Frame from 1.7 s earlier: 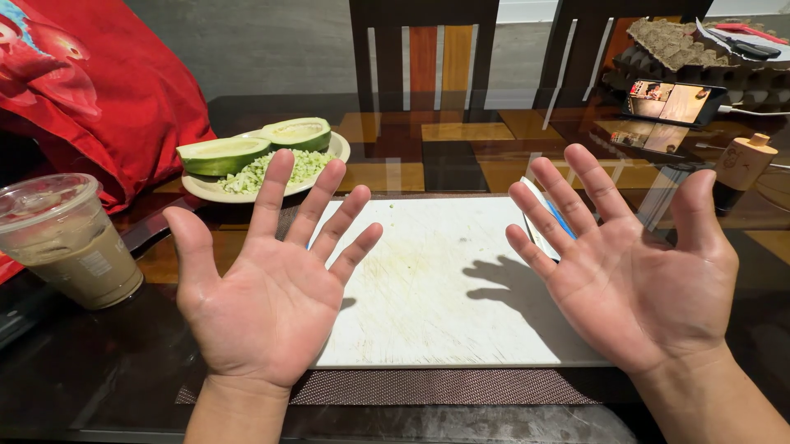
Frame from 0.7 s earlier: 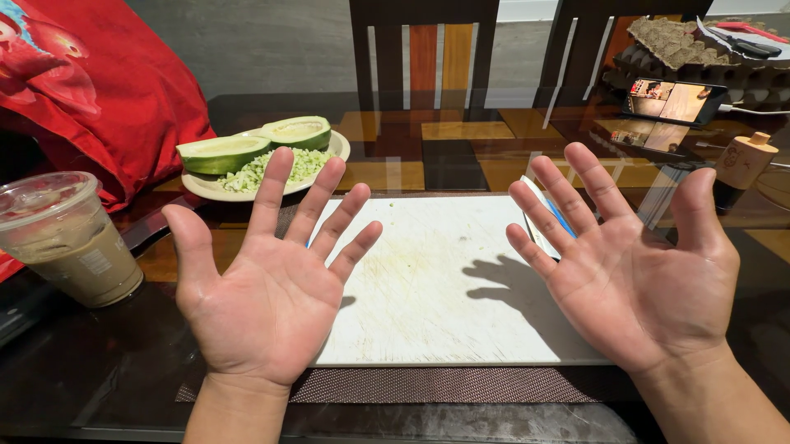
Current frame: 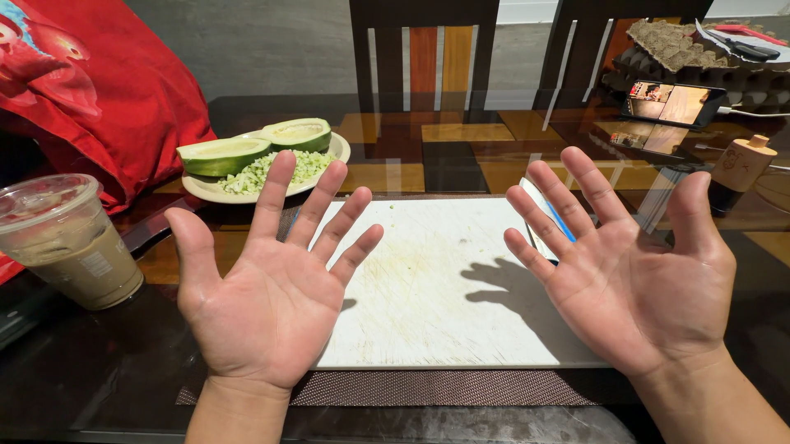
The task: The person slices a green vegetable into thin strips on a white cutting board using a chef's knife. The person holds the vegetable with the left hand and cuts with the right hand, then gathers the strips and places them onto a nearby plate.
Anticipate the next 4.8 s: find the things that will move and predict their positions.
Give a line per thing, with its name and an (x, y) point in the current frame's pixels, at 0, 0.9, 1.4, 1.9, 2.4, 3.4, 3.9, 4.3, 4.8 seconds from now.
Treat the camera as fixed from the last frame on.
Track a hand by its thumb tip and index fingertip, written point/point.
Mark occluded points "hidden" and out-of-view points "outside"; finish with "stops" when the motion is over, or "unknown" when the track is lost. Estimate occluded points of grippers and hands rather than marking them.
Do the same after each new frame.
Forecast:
steel chef's knife: (543, 244) (543, 244) (543, 244) (559, 245) (559, 231) (409, 105) (382, 99) (371, 96) (388, 106)
large green papaya piece: (225, 157) (225, 157) (225, 157) (225, 157) (225, 157) (243, 142) (248, 138) (242, 134) (249, 105)
left hand: (162, 217)/(294, 153) (169, 215)/(302, 155) (200, 202)/(331, 159) (364, 210)/(387, 220) (367, 203)/(367, 219) (291, 133)/(282, 132) (225, 159)/(230, 152) (217, 158)/(220, 147) (233, 123)/(230, 119)

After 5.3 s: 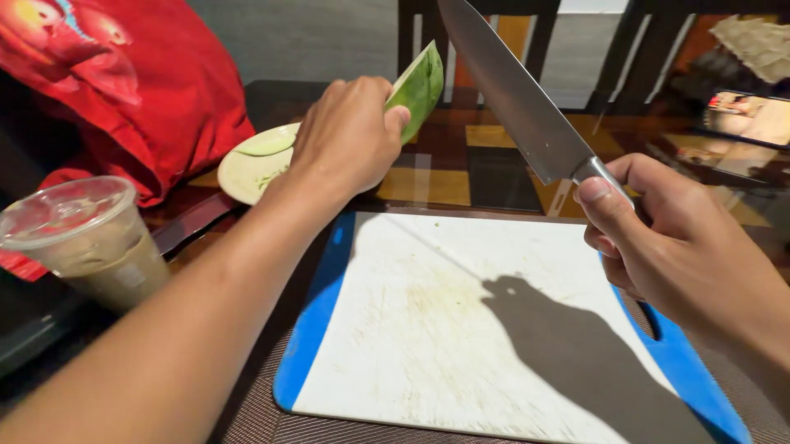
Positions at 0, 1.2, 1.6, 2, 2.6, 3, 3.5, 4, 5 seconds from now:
steel chef's knife: (558, 149) (625, 274) (588, 284) (578, 290) (566, 294) (572, 298) (571, 290) (559, 285) (557, 283)
large green papaya piece: (410, 99) (510, 260) (511, 260) (517, 261) (515, 262) (518, 268) (520, 266) (515, 265) (519, 269)
left hand: (402, 112)/(388, 113) (484, 238)/(490, 259) (485, 254)/(474, 234) (480, 245)/(471, 225) (509, 226)/(488, 199) (511, 239)/(493, 202) (515, 241)/(489, 205) (512, 243)/(486, 207) (526, 278)/(483, 217)
right hand: (593, 191)/(590, 208) (643, 339)/(652, 293) (602, 353)/(606, 280) (587, 361)/(577, 286) (583, 372)/(559, 282) (587, 371)/(578, 277) (596, 363)/(588, 271) (577, 347)/(568, 263) (569, 350)/(568, 258)

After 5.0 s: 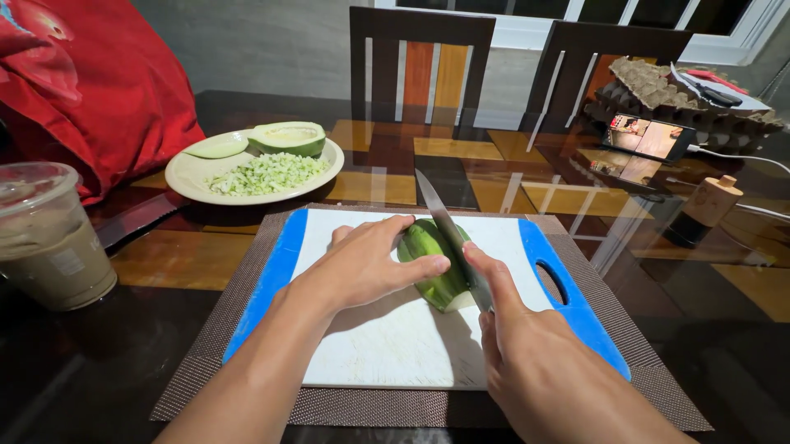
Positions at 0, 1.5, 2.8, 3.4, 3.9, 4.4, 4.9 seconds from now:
steel chef's knife: (470, 274) (462, 265) (467, 266) (477, 298) (484, 296) (484, 299) (488, 309)
left hand: (443, 270)/(410, 222) (431, 185)/(419, 212) (428, 194)/(396, 198) (418, 209)/(389, 205) (425, 201)/(393, 183) (441, 216)/(416, 196) (459, 283)/(405, 215)
right hand: (479, 329)/(478, 252) (473, 319)/(463, 248) (483, 306)/(464, 240) (496, 325)/(473, 261) (501, 334)/(481, 269) (500, 337)/(479, 270) (504, 348)/(479, 282)

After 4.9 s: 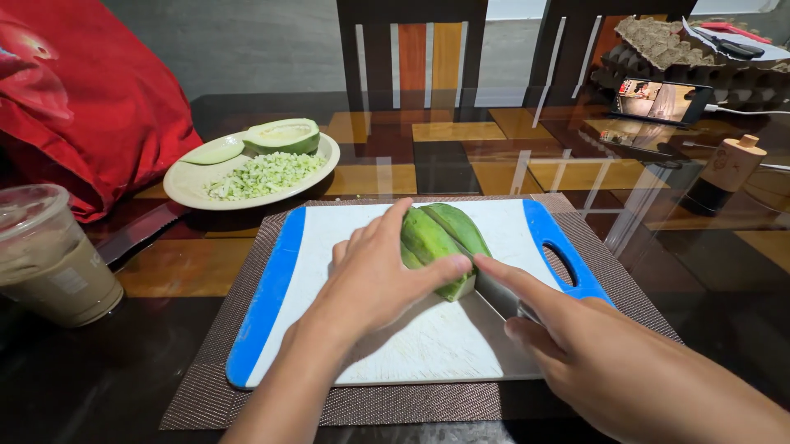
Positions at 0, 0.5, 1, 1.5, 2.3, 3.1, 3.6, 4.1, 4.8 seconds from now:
steel chef's knife: (496, 296) (511, 303) (506, 291) (499, 295) (495, 271) (504, 208) (499, 185) (495, 177) (492, 183)
green papaya wedge: hidden hidden (407, 274) (395, 271) (395, 252) (353, 213) (340, 194) (291, 164) (284, 165)
left hand: (464, 272)/(405, 203) (470, 311)/(417, 198) (439, 320)/(404, 205) (420, 323)/(404, 207) (412, 258)/(379, 259) (374, 184)/(353, 179) (362, 173)/(347, 157) (297, 147)/(293, 134) (291, 158)/(278, 132)
right hand: (516, 337)/(486, 268) (535, 348)/(501, 281) (527, 339)/(500, 278) (515, 343)/(491, 279) (512, 322)/(498, 259) (512, 247)/(505, 189) (500, 224)/(494, 159) (496, 216)/(489, 150) (495, 223)/(492, 152)

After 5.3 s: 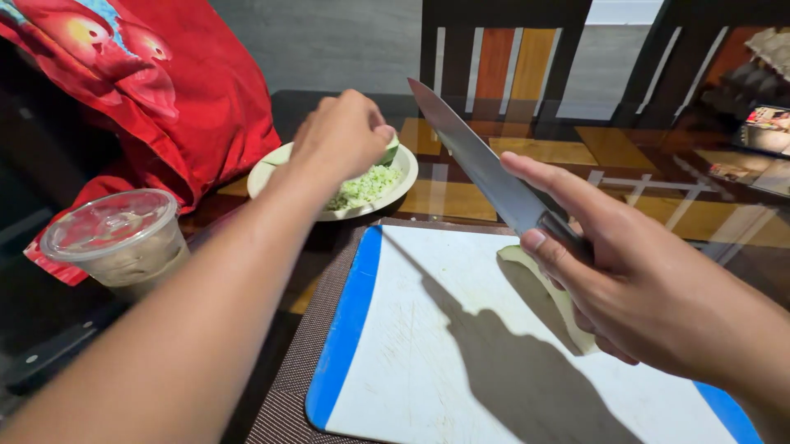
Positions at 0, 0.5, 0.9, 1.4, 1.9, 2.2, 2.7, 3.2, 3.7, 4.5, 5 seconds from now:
steel chef's knife: (518, 207) (556, 240) (569, 250) (570, 258) (553, 270) (541, 275) (523, 281) (518, 282) (524, 282) (508, 246) (519, 266)
large green papaya piece: (554, 296) (554, 296) (486, 239) (484, 239) (465, 241) stops
green papaya wedge: (275, 153) (237, 160) stops
left hand: (386, 135)/(376, 135) (451, 214)/(447, 210) (471, 213)/(462, 192) (515, 267)/(488, 208) (497, 277)/(446, 197) (494, 260)/(450, 193) (488, 265)/(443, 192) (483, 266)/(443, 197) (479, 253)/(441, 198) (473, 248)/(441, 196) (474, 245)/(439, 195)
right hand: (521, 245)/(519, 177) (564, 284)/(564, 219) (582, 293)/(582, 226) (585, 303)/(588, 239) (567, 312)/(559, 252) (555, 329)/(544, 256) (544, 355)/(529, 259) (542, 361)/(528, 263) (542, 343)/(522, 263) (507, 280)/(499, 223) (526, 313)/(510, 248)

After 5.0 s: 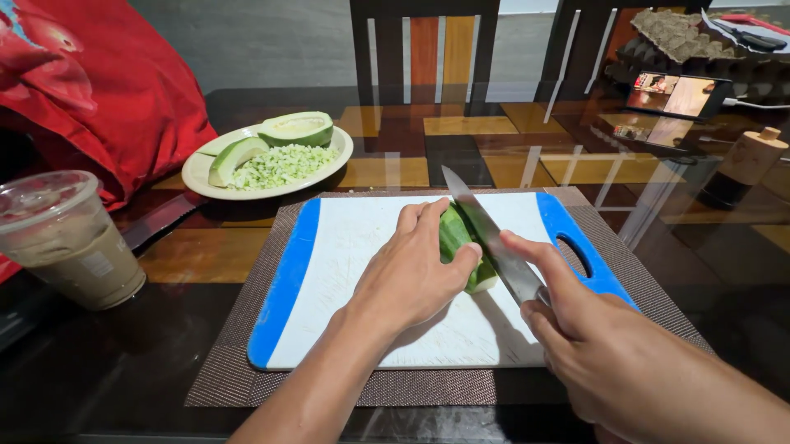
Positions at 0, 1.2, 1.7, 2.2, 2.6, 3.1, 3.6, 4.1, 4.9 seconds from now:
steel chef's knife: (515, 271) (501, 258) (486, 252) (503, 260) (526, 274) (510, 267) (498, 263) (489, 252) (493, 260)
left hand: (470, 251)/(436, 202) (470, 248)/(432, 200) (472, 248)/(435, 203) (469, 247)/(434, 202) (467, 248)/(440, 202) (477, 259)/(444, 200) stops
right hand: (521, 318)/(505, 254) (508, 297)/(495, 239) (496, 283)/(479, 228) (494, 277)/(488, 231) (533, 297)/(523, 250) (519, 286)/(514, 242) (513, 302)/(501, 238) (508, 306)/(495, 235) (506, 301)/(493, 238)

